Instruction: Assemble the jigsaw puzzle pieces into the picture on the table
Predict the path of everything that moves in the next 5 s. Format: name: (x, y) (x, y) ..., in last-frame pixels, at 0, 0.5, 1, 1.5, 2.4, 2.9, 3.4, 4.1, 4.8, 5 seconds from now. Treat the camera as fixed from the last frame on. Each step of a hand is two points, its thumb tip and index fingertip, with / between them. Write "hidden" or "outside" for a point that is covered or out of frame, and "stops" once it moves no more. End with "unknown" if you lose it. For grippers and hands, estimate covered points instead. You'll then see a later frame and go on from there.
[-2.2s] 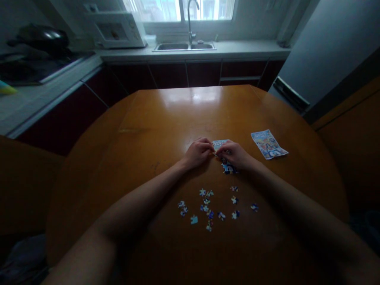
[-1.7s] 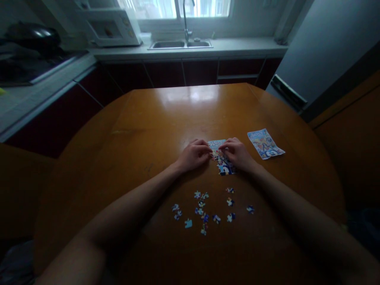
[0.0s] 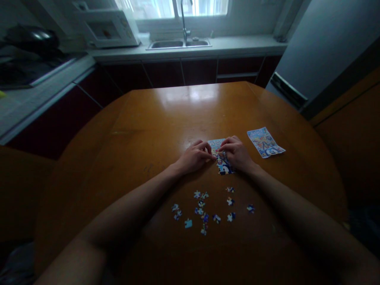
pink and white puzzle piece: (230, 189) (230, 189) (230, 189) (230, 189) (230, 189) (230, 189) (230, 189) (230, 190) (225, 181) (218, 157)
left hand: (211, 157)/(216, 160) (211, 157)/(218, 161) (211, 157)/(217, 160) (212, 158)/(218, 160) (211, 156)/(216, 159) (207, 152)/(211, 155) (203, 148)/(206, 153) (203, 148)/(206, 152) (208, 152)/(210, 156) (210, 154)/(212, 157)
right hand: (225, 149)/(217, 153) (225, 149)/(218, 153) (225, 149)/(218, 153) (225, 149)/(218, 154) (225, 149)/(219, 154) (226, 147)/(219, 151) (228, 146)/(221, 146) (233, 189)/(230, 191) (232, 181)/(230, 184) (223, 159)/(221, 161)

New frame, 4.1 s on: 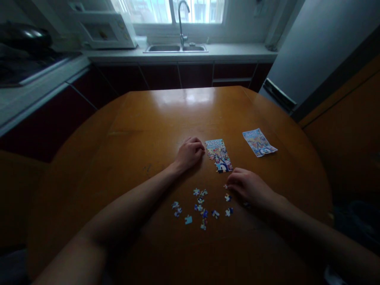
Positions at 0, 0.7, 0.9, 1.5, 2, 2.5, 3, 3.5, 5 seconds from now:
pink and white puzzle piece: (227, 187) (223, 179) (216, 156) (212, 160) stops
left hand: (201, 148)/(204, 152) (206, 152)/(208, 155) (208, 154)/(210, 156) (208, 156)/(211, 159) (210, 160)/(210, 161) (207, 158)/(211, 162) stops
right hand: (230, 186)/(228, 188) (229, 178)/(227, 181) (221, 158)/(218, 160) (215, 159)/(214, 162) (217, 159)/(214, 161) (219, 159)/(214, 164) (217, 159)/(212, 163) (220, 154)/(216, 159) (220, 156)/(214, 162)

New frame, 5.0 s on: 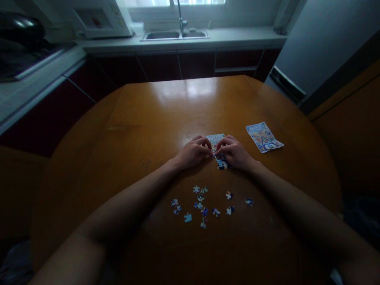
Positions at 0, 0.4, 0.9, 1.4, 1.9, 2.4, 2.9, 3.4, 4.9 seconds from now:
dark blue puzzle piece: (249, 202) (249, 202) (249, 202) (250, 202) (247, 169) (213, 157) stops
right hand: (221, 152)/(216, 158) (222, 149)/(216, 154) (247, 193)/(245, 198) (255, 202)/(251, 204) (248, 172)/(244, 171) (215, 160)/(210, 159) (215, 161)/(214, 160) (214, 162)/(214, 161) (227, 150)/(222, 151)

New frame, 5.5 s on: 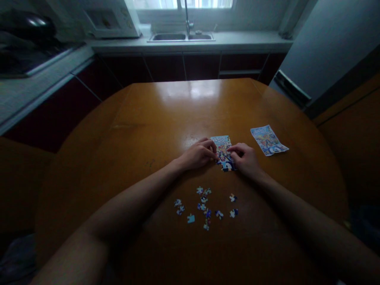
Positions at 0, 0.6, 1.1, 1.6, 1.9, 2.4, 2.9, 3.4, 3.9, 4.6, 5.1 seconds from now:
white and navy puzzle piece: (234, 213) (234, 213) (234, 213) (234, 213) (231, 214) (233, 196) (222, 160) (219, 164) stops
left hand: (214, 157)/(219, 162) (213, 154)/(220, 158) (215, 154)/(218, 157) (215, 153)/(218, 156) (213, 153)/(217, 157) (214, 154)/(218, 157) (214, 154)/(217, 157) (215, 161)/(220, 163) (218, 171)/(218, 166) (218, 169)/(218, 168) (219, 165)/(213, 169)
right hand: (231, 152)/(227, 152) (234, 150)/(230, 147) (238, 161)/(235, 160) (240, 209)/(231, 208) (234, 214)/(230, 217) (234, 196)/(233, 201) (223, 161)/(220, 162) (221, 164)/(220, 167) (222, 163)/(219, 165) (224, 165)/(220, 167) (230, 165)/(223, 169)

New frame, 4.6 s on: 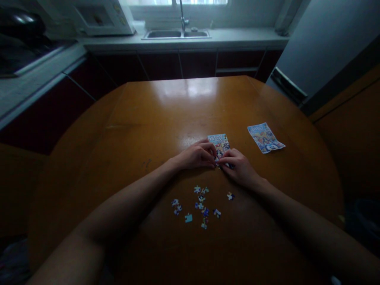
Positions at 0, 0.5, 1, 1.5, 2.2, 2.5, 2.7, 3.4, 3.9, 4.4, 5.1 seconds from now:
white, orange and blue puzzle piece: (231, 196) (231, 196) (231, 196) (231, 196) (230, 198) (226, 196) (222, 179) (217, 167) (218, 169) (219, 169) hidden
left hand: (215, 168)/(216, 167) (216, 163)/(210, 167) (216, 166)/(211, 170) (216, 157)/(222, 153) (215, 155)/(222, 152) (215, 155)/(222, 152) (215, 155)/(222, 152) (212, 157)/(221, 157) (212, 157)/(220, 158) (212, 162)/(217, 169) (211, 155)/(214, 159)
right hand: (221, 164)/(217, 166) (227, 164)/(220, 168) (227, 164)/(218, 169) (233, 172)/(228, 175) (234, 196)/(233, 202) (228, 198)/(225, 204) (225, 181)/(220, 181) (219, 168)/(216, 169) (218, 169)/(221, 175) (220, 174)/(222, 178) (226, 162)/(228, 168)

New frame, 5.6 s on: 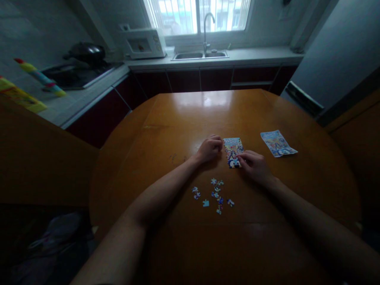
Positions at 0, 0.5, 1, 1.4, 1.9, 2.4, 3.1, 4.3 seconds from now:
turquoise puzzle piece: (206, 203) (206, 203) (206, 203) (205, 204) (208, 165) (221, 140) stops
left hand: (218, 147)/(219, 153) (215, 148)/(216, 153) (213, 189)/(214, 187) (207, 205)/(210, 204) (211, 164)/(215, 165) (222, 138)/(222, 136) (222, 140)/(221, 139) (222, 141)/(224, 141)
right hand: (239, 158)/(236, 160) (231, 171)/(227, 172) (223, 182)/(220, 185) (225, 179)/(223, 182) (227, 175)/(224, 178) (236, 161)/(233, 164) stops

